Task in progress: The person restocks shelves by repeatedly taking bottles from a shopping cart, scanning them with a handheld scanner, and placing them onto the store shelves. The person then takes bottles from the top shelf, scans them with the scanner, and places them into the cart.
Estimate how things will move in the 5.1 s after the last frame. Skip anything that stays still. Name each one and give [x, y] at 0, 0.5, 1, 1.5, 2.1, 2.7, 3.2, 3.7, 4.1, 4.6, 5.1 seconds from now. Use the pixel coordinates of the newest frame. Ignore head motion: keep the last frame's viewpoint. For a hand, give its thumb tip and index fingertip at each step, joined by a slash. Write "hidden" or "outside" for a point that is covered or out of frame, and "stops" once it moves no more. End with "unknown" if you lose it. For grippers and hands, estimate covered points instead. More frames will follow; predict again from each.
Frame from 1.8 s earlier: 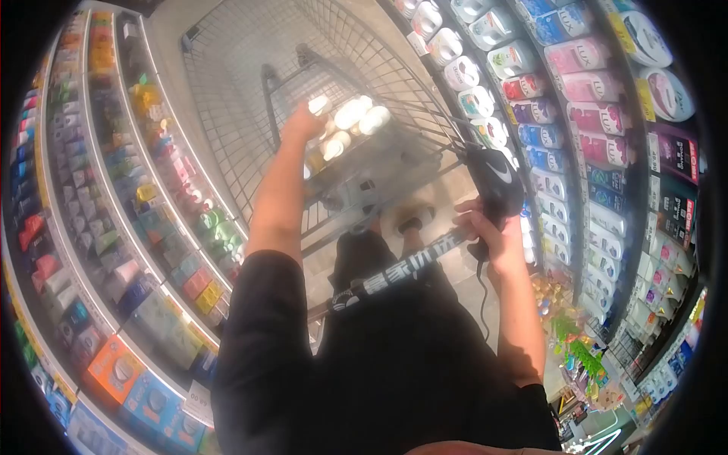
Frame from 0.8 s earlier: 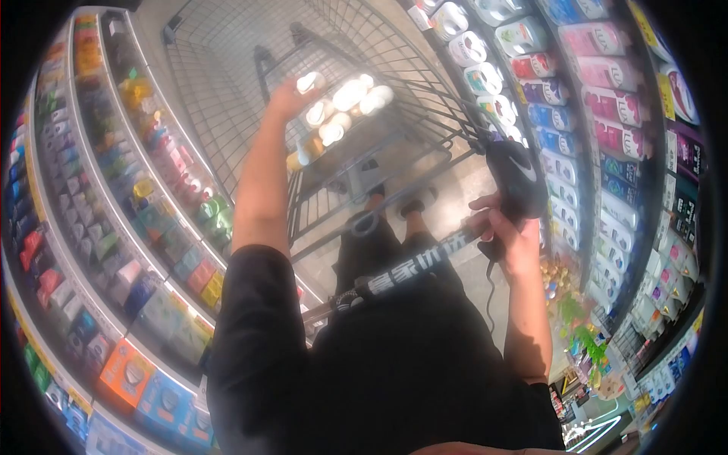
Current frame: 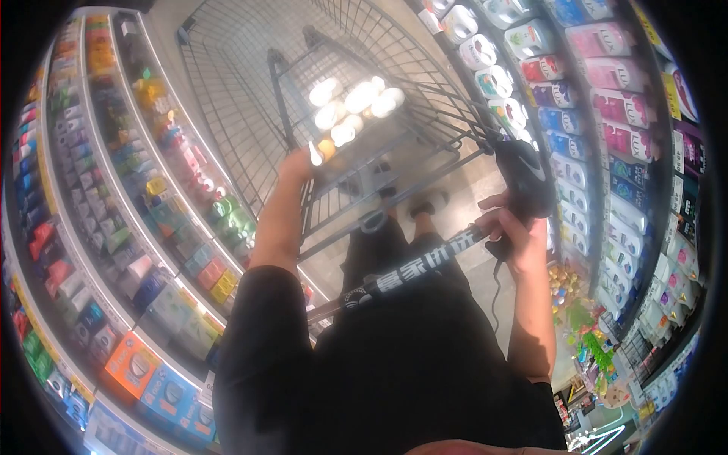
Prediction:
black handheld barcode scanner: [523, 182] [524, 180] [523, 178] [521, 175] [520, 168] [517, 171] [614, 253] [597, 368] [584, 364] [566, 387] [557, 395]
wire shopping cart: [337, 118] [336, 118] [337, 115] [338, 109] [335, 100] [330, 104] [318, 113] stops
orange Romano pump bottle: [324, 151] [322, 147] [323, 148] [323, 146] [321, 137] [352, 182] [638, 340] [634, 418] hidden outside outside
left hand: [310, 168]/[307, 150] [310, 172]/[306, 149] [307, 165]/[306, 151] [308, 160]/[304, 148] [310, 157]/[302, 144] [276, 184]/[257, 146] [598, 243]/[597, 203] [625, 352]/[626, 321] [624, 395]/[649, 329] [617, 387]/[619, 357] [595, 406]/[603, 373]
right hand: [502, 212]/[500, 194] [503, 212]/[498, 189] [503, 211]/[495, 190] [502, 208]/[497, 184] [501, 199]/[496, 172] [498, 209]/[489, 193] [582, 283]/[591, 247] [595, 356]/[616, 350] [565, 375]/[584, 364] [559, 393]/[572, 385] [550, 400]/[564, 393]

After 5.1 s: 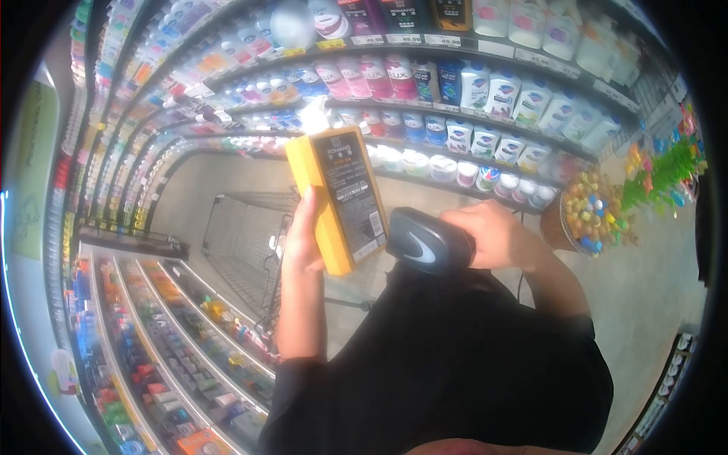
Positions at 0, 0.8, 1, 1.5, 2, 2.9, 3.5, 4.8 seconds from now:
black handheld barcode scanner: [430, 241] [427, 236] [430, 234] [437, 238] [435, 239] [428, 238] [423, 236] [428, 171]
left hand: [307, 189]/[343, 174] [291, 198]/[330, 179] [294, 196]/[334, 178] [298, 197]/[333, 182] [297, 197]/[330, 181] [296, 197]/[327, 181] [290, 200]/[325, 183] [282, 215]/[339, 158]
right hand: [449, 257]/[444, 231] [448, 252]/[439, 222] [452, 250]/[443, 222] [456, 254]/[446, 226] [457, 258]/[446, 227] [445, 251]/[437, 217] [440, 252]/[430, 217] [420, 207]/[412, 191]

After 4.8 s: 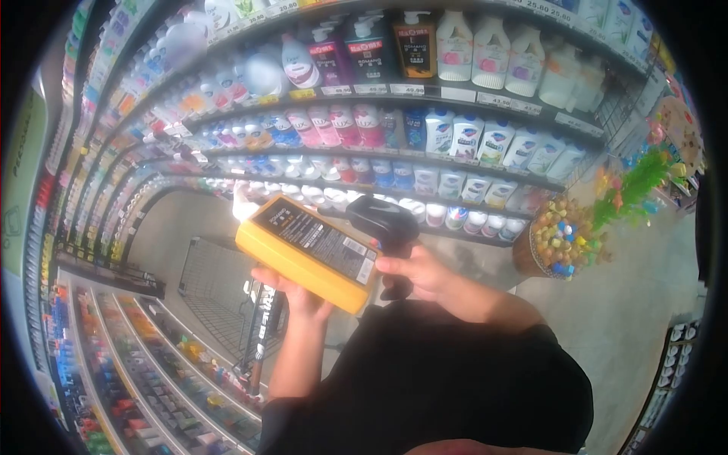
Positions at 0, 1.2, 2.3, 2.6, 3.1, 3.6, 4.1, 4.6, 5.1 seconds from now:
black handheld barcode scanner: [386, 227] [461, 160] [470, 63] [462, 55] [457, 58] [458, 62] [452, 64] stops
orange Romano pump bottle: [307, 253] [390, 138] [437, 53] [432, 48] [426, 57] [422, 61] stops
left hand: [253, 271]/[304, 218] [410, 157]/[383, 126] [435, 66]/[401, 26] [435, 58]/[394, 27] [430, 57]/[394, 36] [421, 81]/[396, 50] [417, 80]/[399, 52] [414, 76]/[394, 52] [391, 70]/[373, 48]
right hand: [378, 262]/[372, 245] [439, 182]/[438, 160] [455, 75]/[457, 62] [452, 63]/[454, 56] [446, 67]/[450, 57] [443, 69]/[451, 59] [435, 71]/[442, 61] [434, 67]/[442, 58] [435, 73]/[444, 62]

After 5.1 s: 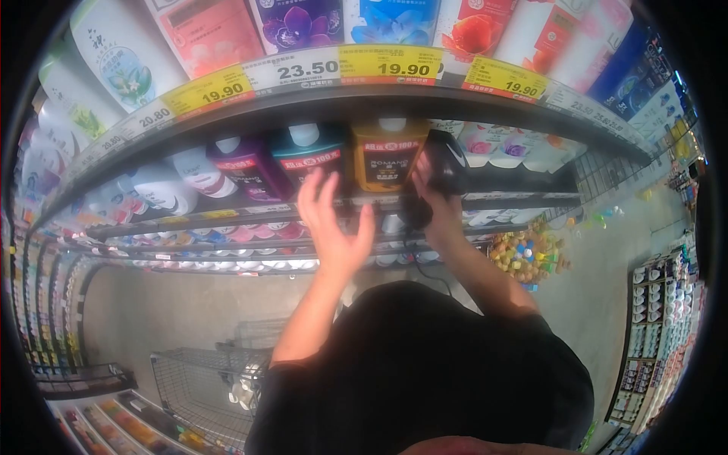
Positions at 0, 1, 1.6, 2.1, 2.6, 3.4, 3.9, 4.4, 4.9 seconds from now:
black handheld barcode scanner: [442, 166] [443, 166] [470, 220] [474, 284] [418, 379] [336, 451] [331, 428] [341, 434] [348, 425]
wire shopping cart: [207, 389] [207, 389] [207, 389] [207, 389] [207, 389] [255, 407] [283, 422] [289, 431] [289, 432]
white pump bottle with pink flower label: hidden hidden hidden hidden hidden outside outside outside [285, 421]
left hand: [365, 207]/[334, 174] [396, 210]/[366, 169] [395, 247]/[363, 209] [408, 325]/[386, 303] [329, 451]/[314, 450] [326, 451]/[317, 448] outside outside [293, 427]/[278, 421]
right hand: [421, 185]/[429, 157] [424, 184]/[430, 155] [445, 238]/[440, 223] [463, 315]/[462, 309] [428, 396]/[426, 393] outside/[346, 452] [348, 438]/[334, 423] [359, 443]/[347, 431] [363, 437]/[352, 428]

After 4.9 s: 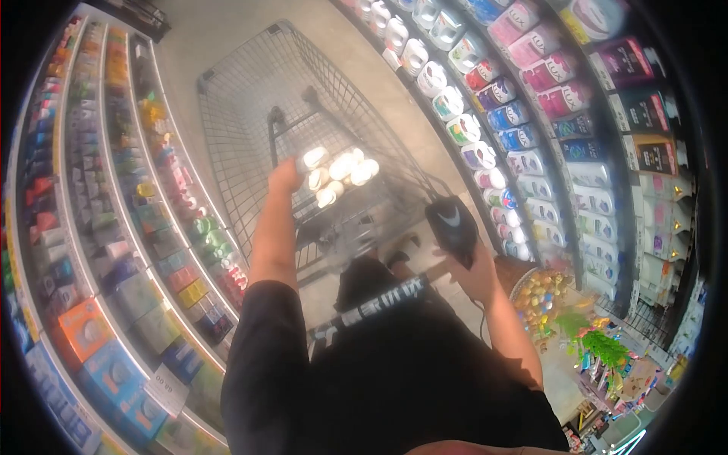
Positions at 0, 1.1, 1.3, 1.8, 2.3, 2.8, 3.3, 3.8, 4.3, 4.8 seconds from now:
black handheld barcode scanner: [453, 229] [447, 217] [457, 210] [554, 246] [614, 303] [587, 321] [583, 313] [585, 316] [584, 321] [583, 323]
wire shopping cart: [318, 171] [303, 159] [311, 155] [324, 148] stops
white pump bottle with pink flower label: [314, 160] [278, 133] [288, 135] [546, 282] [622, 280] [599, 270] [601, 285] [601, 289] stops
left hand: [303, 176]/[294, 155] [249, 135]/[251, 132] [225, 154]/[238, 131] [474, 229]/[532, 192] [621, 285]/[615, 239] [613, 241]/[603, 237] [608, 271]/[598, 248] [608, 277]/[599, 252] stops
right hand: [448, 258]/[448, 236] [440, 244]/[441, 223] [445, 241]/[448, 221] [546, 273]/[534, 240] [589, 331]/[606, 291] [576, 340]/[590, 317] [572, 334]/[572, 329] [573, 337]/[573, 332] [571, 341]/[572, 338] [570, 343]/[571, 340]

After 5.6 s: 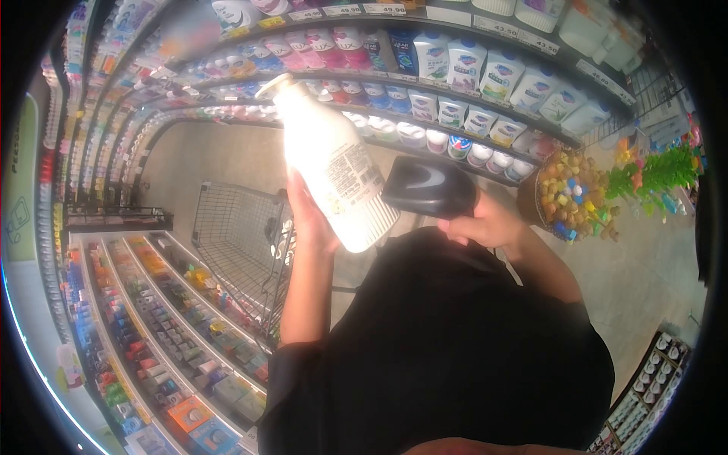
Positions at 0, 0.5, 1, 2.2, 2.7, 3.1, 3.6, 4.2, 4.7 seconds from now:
black handheld barcode scanner: [430, 189] [430, 191] [422, 201] [410, 210] [395, 205] [409, 182] [445, 185] [439, 121] [424, 40]
white pump bottle with pink flower label: [337, 169] [335, 174] [329, 185] [317, 194] [313, 189] [310, 184] [333, 166] [351, 120] [352, 57]
left hand: [281, 167]/[332, 142] [281, 172]/[333, 146] [276, 185]/[329, 157] [270, 196]/[319, 167] unknown
right hand: [441, 224]/[434, 217] [441, 226]/[433, 218] [434, 237]/[426, 227] [422, 246]/[417, 241] [410, 240]/[404, 236] [412, 220]/[408, 214] [449, 227]/[440, 213] [435, 161]/[427, 143] [411, 68]/[411, 53]

